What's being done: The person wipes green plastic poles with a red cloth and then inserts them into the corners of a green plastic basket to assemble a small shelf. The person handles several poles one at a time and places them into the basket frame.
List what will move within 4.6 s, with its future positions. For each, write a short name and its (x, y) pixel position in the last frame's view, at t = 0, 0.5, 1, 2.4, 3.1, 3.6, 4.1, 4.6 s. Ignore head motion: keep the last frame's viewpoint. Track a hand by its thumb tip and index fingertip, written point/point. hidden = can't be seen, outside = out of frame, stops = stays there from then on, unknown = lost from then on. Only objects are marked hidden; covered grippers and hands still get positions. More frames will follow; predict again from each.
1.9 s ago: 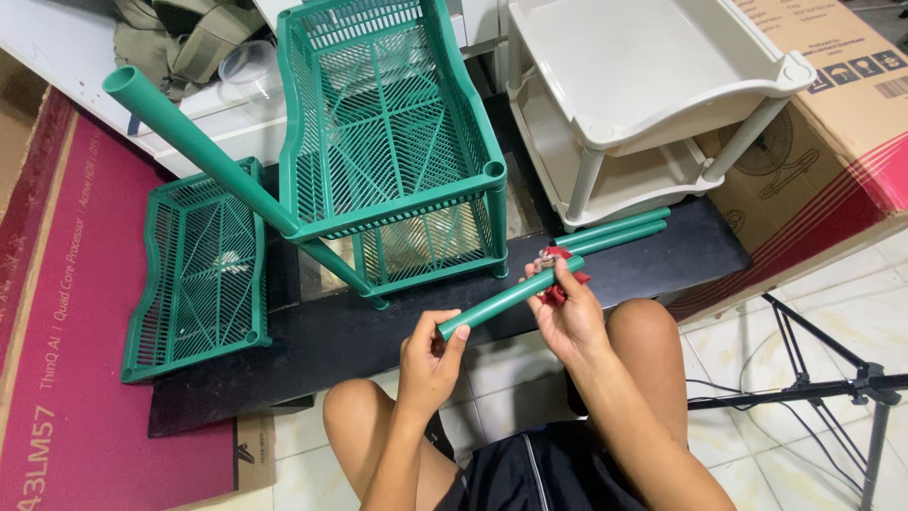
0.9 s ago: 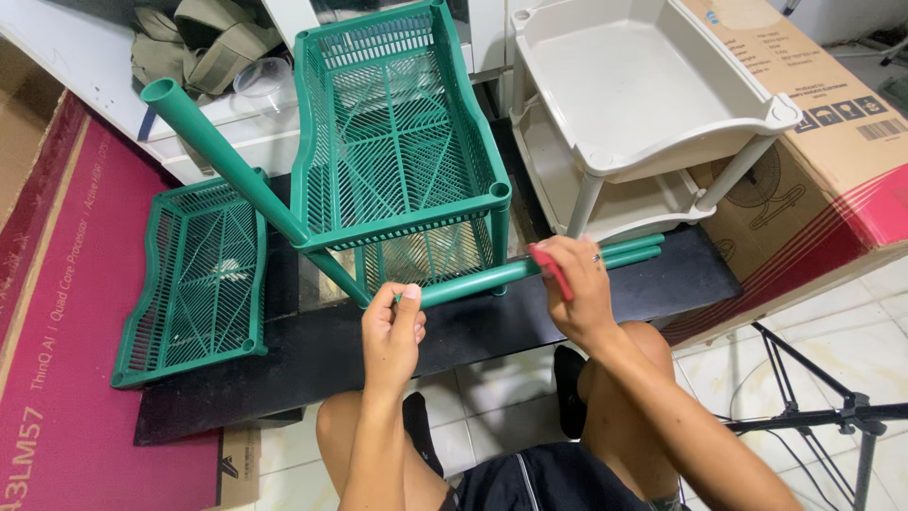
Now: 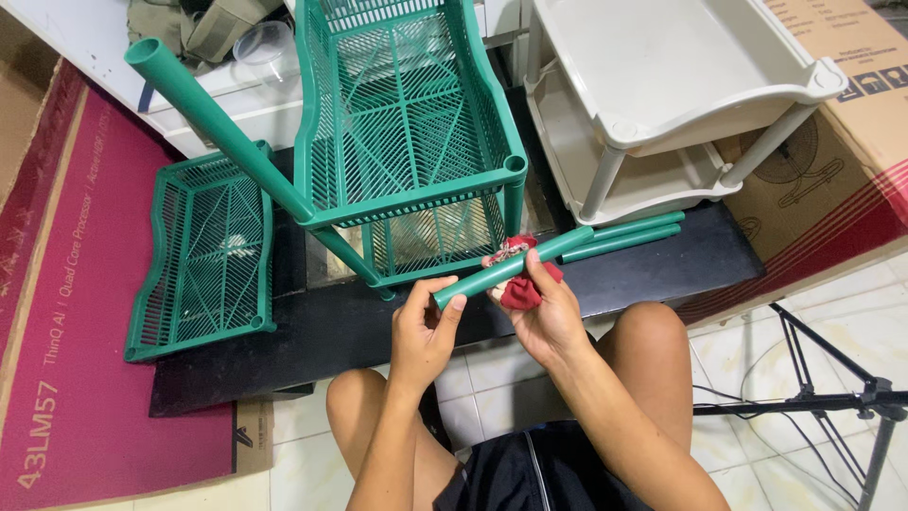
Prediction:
green plastic pole: (514, 267) (495, 279) (464, 300) (433, 317) (453, 309) (457, 304) (482, 278) (469, 279)
red cloth: (522, 278) (506, 286) (477, 304) (453, 313) (469, 310) (472, 306) (495, 282) (607, 246)
left hand: (462, 296)/(455, 280) (457, 322)/(460, 290) (465, 334)/(470, 320) (470, 323)/(465, 292) (447, 310)/(458, 317) (452, 306)/(471, 307) (412, 295)/(438, 298) (400, 292)/(415, 293)
right hand: (536, 251)/(508, 248) (513, 264)/(490, 267) (481, 280)/(461, 288) (443, 293)/(418, 303) (461, 291)/(442, 302) (466, 283)/(449, 295) (491, 263)/(475, 273) (594, 228)/(584, 230)

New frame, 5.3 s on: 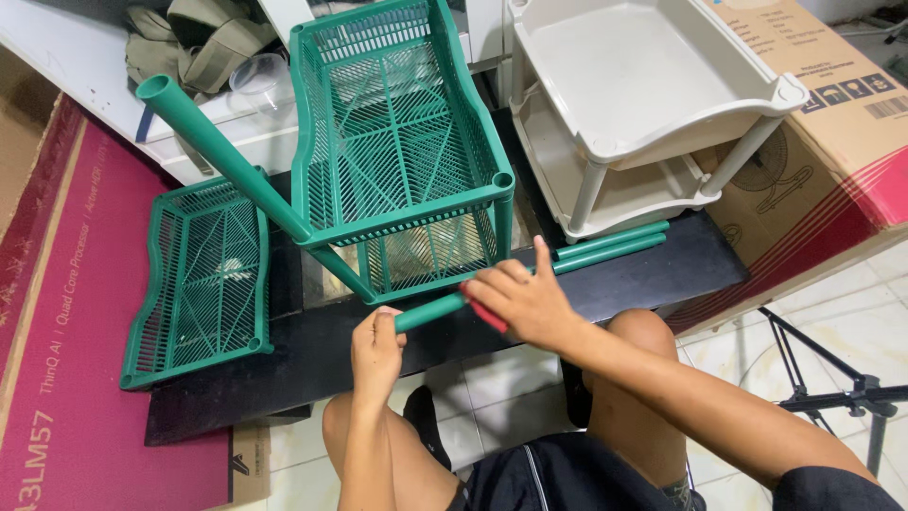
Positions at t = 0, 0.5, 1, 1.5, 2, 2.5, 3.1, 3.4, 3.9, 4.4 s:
green plastic pole: (468, 298) (495, 278) (478, 281) (481, 292) (469, 285) (474, 276) (488, 264) (478, 265) (509, 262) (472, 289)
red cloth: (485, 309) (484, 294) (524, 272) (488, 288) (508, 285) (538, 274) (493, 286) (541, 249) (497, 283) (556, 260)
left hand: (385, 313)/(404, 322) (419, 299)/(434, 305) (402, 292)/(415, 302) (412, 290)/(419, 303) (391, 290)/(406, 302) (398, 290)/(413, 298) (422, 277)/(428, 289) (404, 279)/(415, 287) (437, 283)/(444, 292) (394, 294)/(401, 303)
right hand: (484, 302)/(471, 283) (481, 295)/(467, 277) (518, 264)/(503, 259) (474, 304)/(468, 277) (497, 294)/(492, 267) (530, 279)/(516, 257) (491, 285)/(485, 256) (542, 245)/(528, 234) (485, 278)/(474, 267) (528, 258)/(533, 235)

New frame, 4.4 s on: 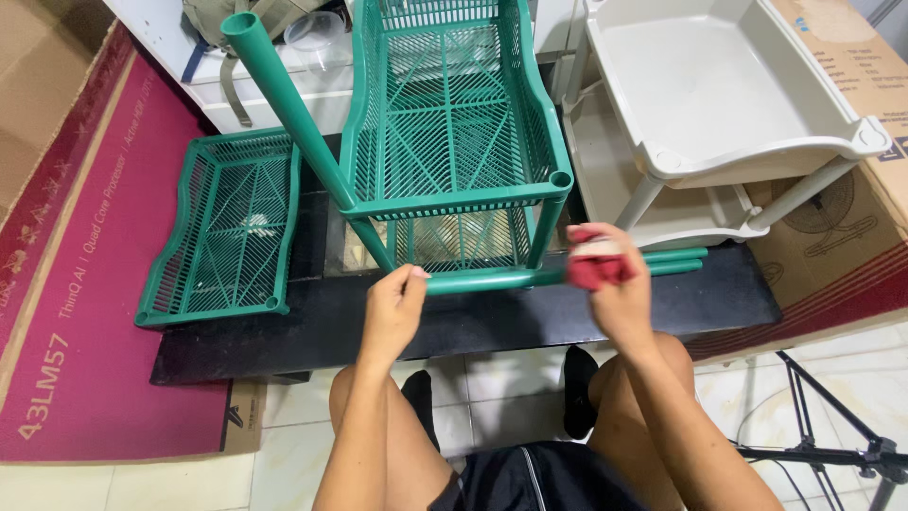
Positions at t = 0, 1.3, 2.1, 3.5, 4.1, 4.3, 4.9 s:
green plastic pole: (502, 280) (498, 272) (558, 268) (560, 261) (544, 247) (542, 243) (507, 242)
red cloth: (597, 263) (575, 265) (517, 305) (514, 310) (494, 286) (492, 278) (457, 264)
left hand: (421, 272)/(425, 283) (420, 281)/(429, 313) (508, 302)/(495, 288) (503, 298)/(494, 286) (477, 268)/(470, 253) (474, 259)/(466, 246) (429, 245)/(448, 238)
right hand: (568, 256)/(577, 233) (584, 266)/(572, 234) (525, 275)/(520, 268) (525, 274)/(514, 268) (525, 247)/(506, 241) (520, 243)/(504, 234) (483, 246)/(476, 235)

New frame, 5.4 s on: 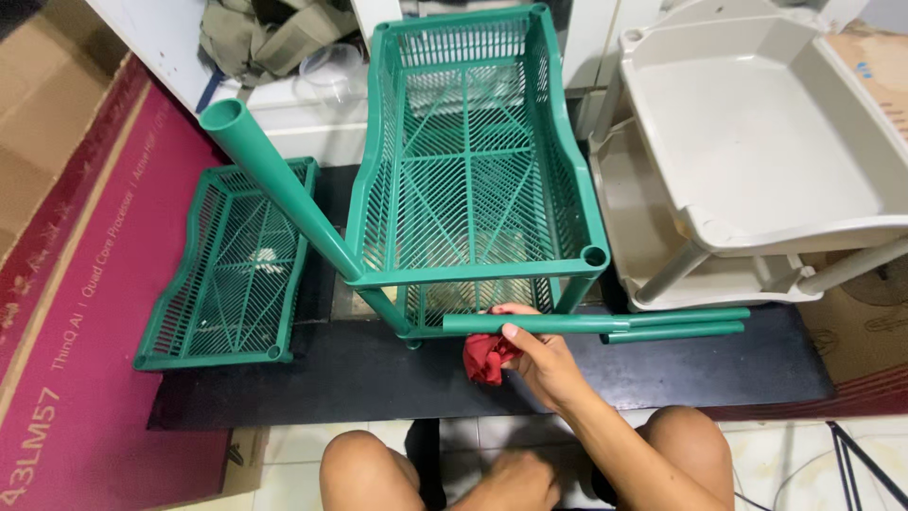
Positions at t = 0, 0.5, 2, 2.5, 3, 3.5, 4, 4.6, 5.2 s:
green plastic pole: (536, 324) (538, 332) (539, 349) (550, 379) (549, 366) (538, 358) (582, 354) (570, 352) (536, 353)
red cloth: (488, 356) (492, 368) (604, 385) (550, 377) (562, 388) (638, 338) (583, 360) (547, 363) (640, 349)
right hand: (511, 327)/(501, 310) (513, 339)/(499, 320) (640, 383)/(636, 351) (521, 423)/(487, 407) (551, 414)/(522, 402) (643, 366)/(634, 335) (588, 369)/(584, 325) (535, 399)/(508, 366) (635, 359)/(631, 314)

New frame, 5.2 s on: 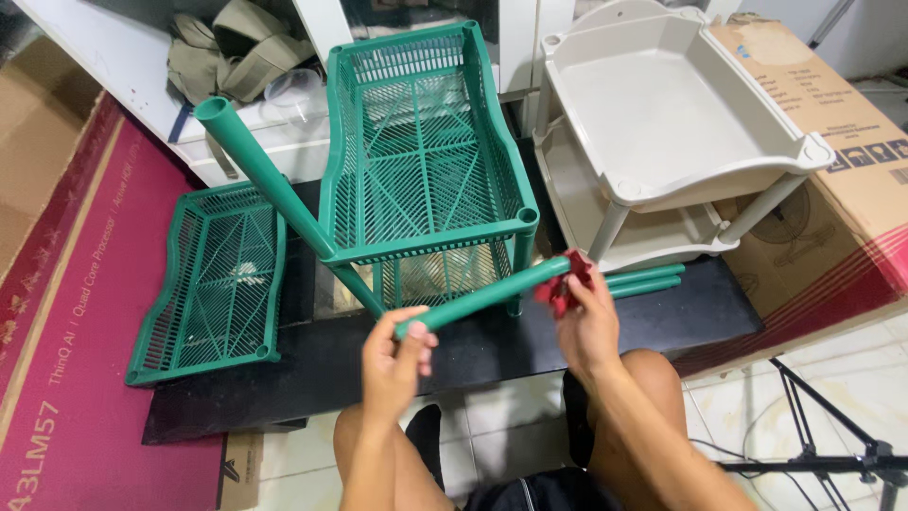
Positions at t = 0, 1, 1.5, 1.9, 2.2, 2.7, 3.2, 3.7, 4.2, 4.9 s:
green plastic pole: (484, 297) (498, 311) (475, 311) (481, 313) (481, 313) (511, 314) (517, 312) (524, 299) (506, 317) (550, 322)
red cloth: (565, 281) (525, 294) (536, 297) (556, 300) (569, 296) (587, 283) (584, 267) (509, 308) (564, 266) (541, 320)
left hand: (421, 324)/(428, 311) (439, 330)/(442, 316) (388, 317)/(408, 321) (416, 341)/(421, 322) (416, 333)/(422, 319) (436, 320)/(450, 344) (466, 331)/(466, 337) (460, 328)/(477, 335) (437, 339)/(439, 361) (512, 363)/(499, 348)
right hand: (561, 289)/(556, 254) (534, 312)/(522, 286) (534, 313)/(513, 301) (554, 290)/(543, 276) (565, 282)/(551, 274) (581, 271)/(576, 278) (594, 252)/(582, 270) (488, 351)/(471, 332) (574, 275)/(565, 261) (576, 299)/(557, 301)

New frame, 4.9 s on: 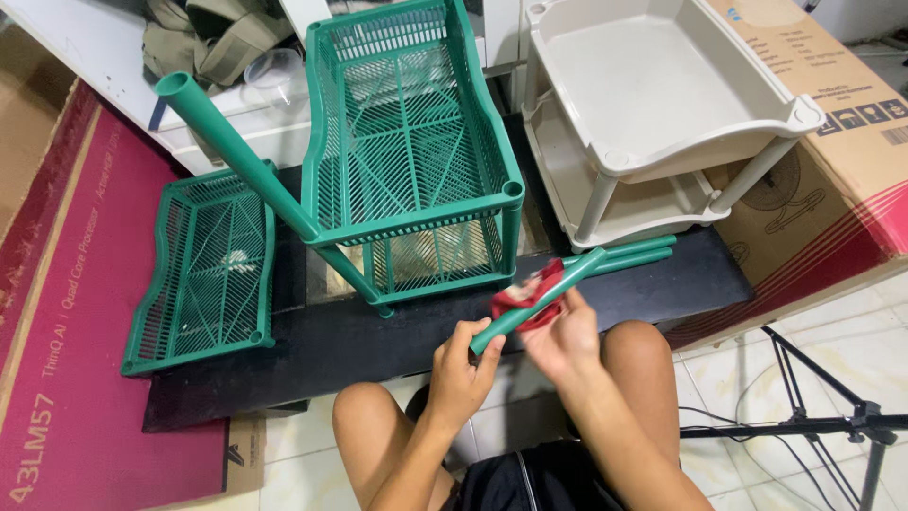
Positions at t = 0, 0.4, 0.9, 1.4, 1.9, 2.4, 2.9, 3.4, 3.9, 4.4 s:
green plastic pole: (538, 299) (524, 307) (479, 309) (542, 290) (505, 310) (509, 299) (485, 288) (514, 311) (489, 319) (459, 313)
red cloth: (529, 298) (533, 274) (511, 285) (517, 309) (626, 248) (505, 287) (552, 266) (548, 280) (458, 314) (511, 288)
left hand: (500, 341)/(487, 327) (474, 347)/(464, 333) (424, 337)/(425, 329) (502, 336)/(492, 320) (468, 356)/(459, 341) (446, 324)/(457, 340) (430, 332)/(433, 323) (457, 357)/(453, 339) (438, 327)/(441, 331) (395, 324)/(403, 321)
right hand: (564, 276)/(544, 279) (572, 280)/(551, 265) (520, 293)/(514, 279) (541, 286)/(518, 292) (652, 250)/(616, 243) (485, 320)/(477, 308) (567, 235)/(542, 235) (575, 255)/(572, 269) (464, 315)/(465, 310) (506, 279)/(511, 285)

